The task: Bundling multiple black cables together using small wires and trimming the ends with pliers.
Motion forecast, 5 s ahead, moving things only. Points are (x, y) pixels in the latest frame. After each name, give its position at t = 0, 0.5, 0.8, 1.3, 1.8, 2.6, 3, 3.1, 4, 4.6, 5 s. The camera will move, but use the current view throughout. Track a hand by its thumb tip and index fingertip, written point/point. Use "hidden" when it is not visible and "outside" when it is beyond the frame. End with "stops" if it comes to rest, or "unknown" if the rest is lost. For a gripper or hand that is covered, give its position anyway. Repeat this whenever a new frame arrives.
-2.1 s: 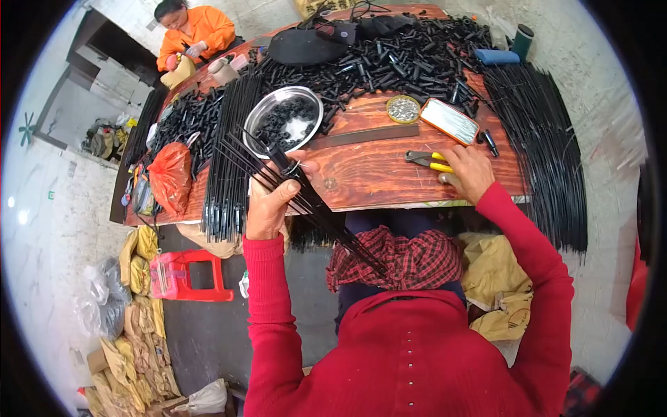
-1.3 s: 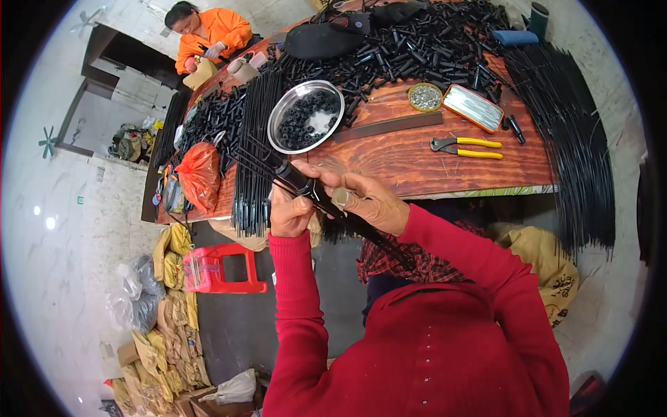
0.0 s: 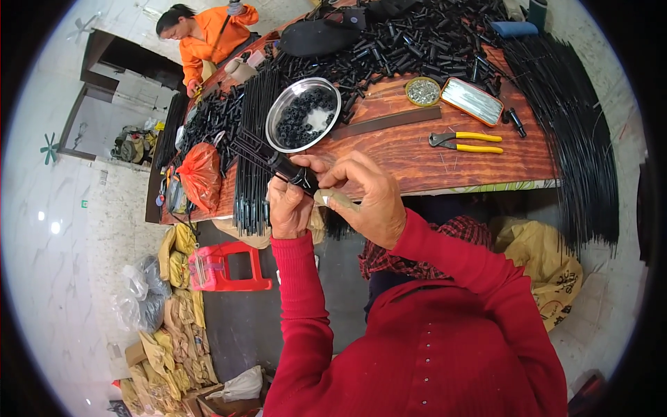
bundle of black rods with plastic hub: (308, 183) (307, 181) (325, 188) (348, 181) (359, 171) (374, 171) (388, 163) (391, 163) (407, 179) (381, 190) (376, 199)
left hand: (295, 191)/(304, 160) (299, 194)/(307, 158) (320, 175)/(314, 152) (346, 165)/(331, 144) (349, 160)/(337, 134) (367, 156)/(356, 129) (360, 152)/(363, 126) (362, 143)/(368, 123) (402, 175)/(395, 140) (372, 181)/(367, 157) (363, 181)/(351, 163)
right hand: (328, 196)/(333, 181) (331, 194)/(331, 181) (346, 183)/(344, 168) (362, 173)/(358, 156) (371, 155)/(366, 141) (381, 156)/(378, 136) (403, 148)/(393, 130) (405, 148)/(397, 129) (421, 174)/(405, 158) (394, 189)/(385, 169) (390, 190)/(385, 172)

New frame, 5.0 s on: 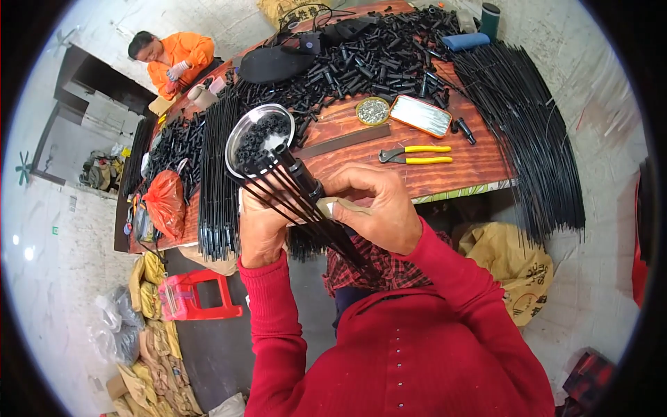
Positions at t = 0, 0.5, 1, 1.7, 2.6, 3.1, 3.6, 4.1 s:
bundle of black rods with plastic hub: (320, 217) (345, 199) (366, 187) (341, 194) (335, 198) (340, 195) (343, 180) (344, 189)
left hand: (307, 201)/(295, 185) (335, 184)/(329, 161) (352, 172)/(347, 149) (333, 183)/(323, 156) (324, 184)/(317, 164) (326, 188)/(323, 159) (329, 162)/(317, 142) (327, 176)/(318, 152)
right hand: (333, 207)/(327, 191) (351, 181)/(336, 171) (376, 164)/(360, 154) (349, 178)/(339, 165) (339, 177)/(327, 170) (347, 174)/(332, 168) (341, 194)/(325, 159) (342, 166)/(329, 167)

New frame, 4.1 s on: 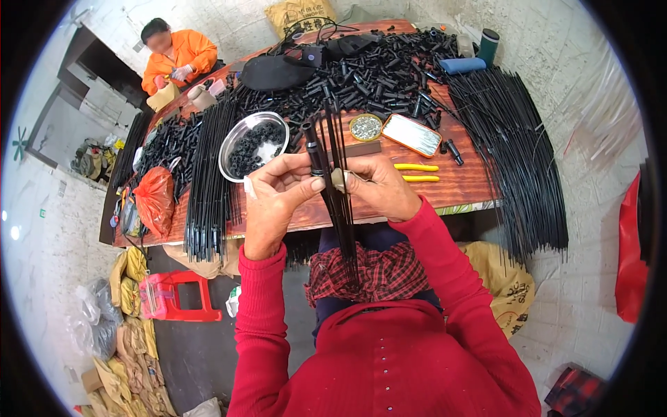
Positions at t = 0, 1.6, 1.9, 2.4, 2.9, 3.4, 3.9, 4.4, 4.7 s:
bundle of black rods with plastic hub: (337, 198) (336, 197) (339, 198) (338, 201) (339, 201) (330, 199) (327, 195) stops
left hand: (322, 184)/(315, 161) (324, 178)/(318, 157) (326, 181)/(320, 162) (325, 184)/(318, 163) (332, 195)/(322, 179) (323, 182)/(313, 171) (319, 176)/(302, 165) (308, 185)/(296, 146) (306, 188)/(312, 154)
right hand: (336, 175)/(324, 175) (342, 170)/(331, 173) (344, 171)/(332, 173) (344, 171)/(329, 172) (342, 175)/(324, 180) (344, 162)/(316, 175) (333, 183)/(310, 183) (339, 178)/(310, 184) (337, 181)/(303, 193)

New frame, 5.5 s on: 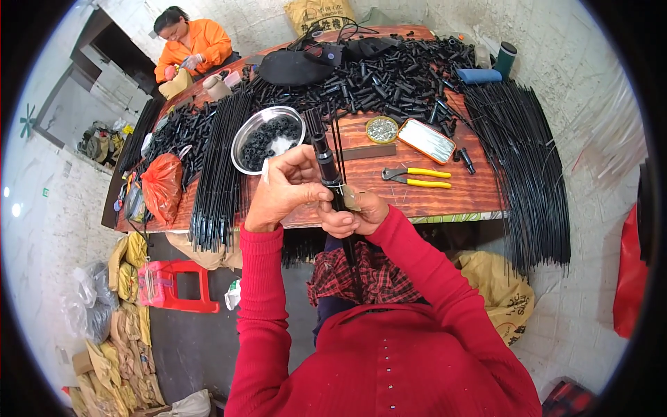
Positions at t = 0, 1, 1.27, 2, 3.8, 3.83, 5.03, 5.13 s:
bundle of black rods with plastic hub: (339, 203) (337, 210) (336, 212) (322, 217) (325, 219) (325, 219) (318, 211) (318, 216)
left hand: (327, 192)/(329, 155) (333, 201)/(333, 177) (331, 200)/(332, 180) (316, 200)/(312, 174) (324, 201)/(318, 180) (324, 201)/(318, 180) (316, 193)/(311, 174) (317, 195)/(313, 175)
right hand: (349, 193)/(327, 208) (349, 195)/(323, 208) (348, 198)/(321, 203) (328, 212)/(330, 197) (338, 205)/(337, 183) (338, 204)/(338, 183) (421, 190)/(425, 179) (424, 196)/(426, 184)

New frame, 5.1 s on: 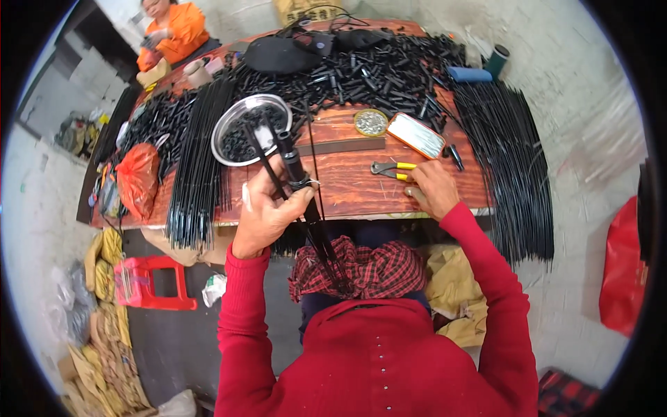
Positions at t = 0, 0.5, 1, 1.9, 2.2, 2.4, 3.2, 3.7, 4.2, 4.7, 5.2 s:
bundle of black rods with plastic hub: (311, 212) (307, 213) (311, 210) (315, 212) (314, 214) (318, 211) (315, 210) (314, 210) (313, 205) (311, 211) (303, 224)
yellow-handled pliers: (398, 170) (400, 172) (401, 174) (368, 171) (368, 173) (377, 170) (366, 168) (367, 167) (370, 170) (366, 172) (365, 191)
left hand: (310, 189)/(305, 168) (308, 194)/(305, 175) (312, 186)/(309, 175) (317, 191)/(313, 176) (320, 192)/(313, 178) (323, 191)/(317, 175) (320, 190)/(315, 170) (319, 190)/(311, 171) (320, 190)/(312, 173) (317, 193)/(312, 173) (313, 213)/(305, 191)
right hand: (412, 191)/(415, 178) (411, 183)/(418, 173) (414, 180)/(406, 188) (406, 178)/(387, 159) (405, 174)/(390, 155) (417, 181)/(392, 163) (402, 175)/(387, 154) (402, 171)/(387, 151) (401, 178)/(389, 159) (395, 168)/(398, 161) (394, 194)/(395, 181)

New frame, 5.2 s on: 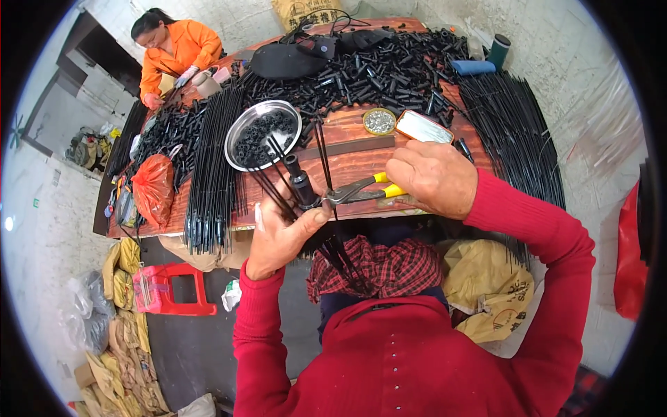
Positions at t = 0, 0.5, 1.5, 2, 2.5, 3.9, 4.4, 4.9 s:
yellow-handled pliers: (375, 187) (390, 217) (381, 199) (378, 196) (381, 216) (373, 196) (375, 200) (381, 201)
right hand: (405, 189)/(405, 175) (390, 190)/(410, 238) (414, 215)/(391, 178) (413, 209)/(384, 175) (405, 194)/(404, 245) (405, 227)/(396, 191) (405, 227)/(407, 198) (411, 227)/(386, 209)

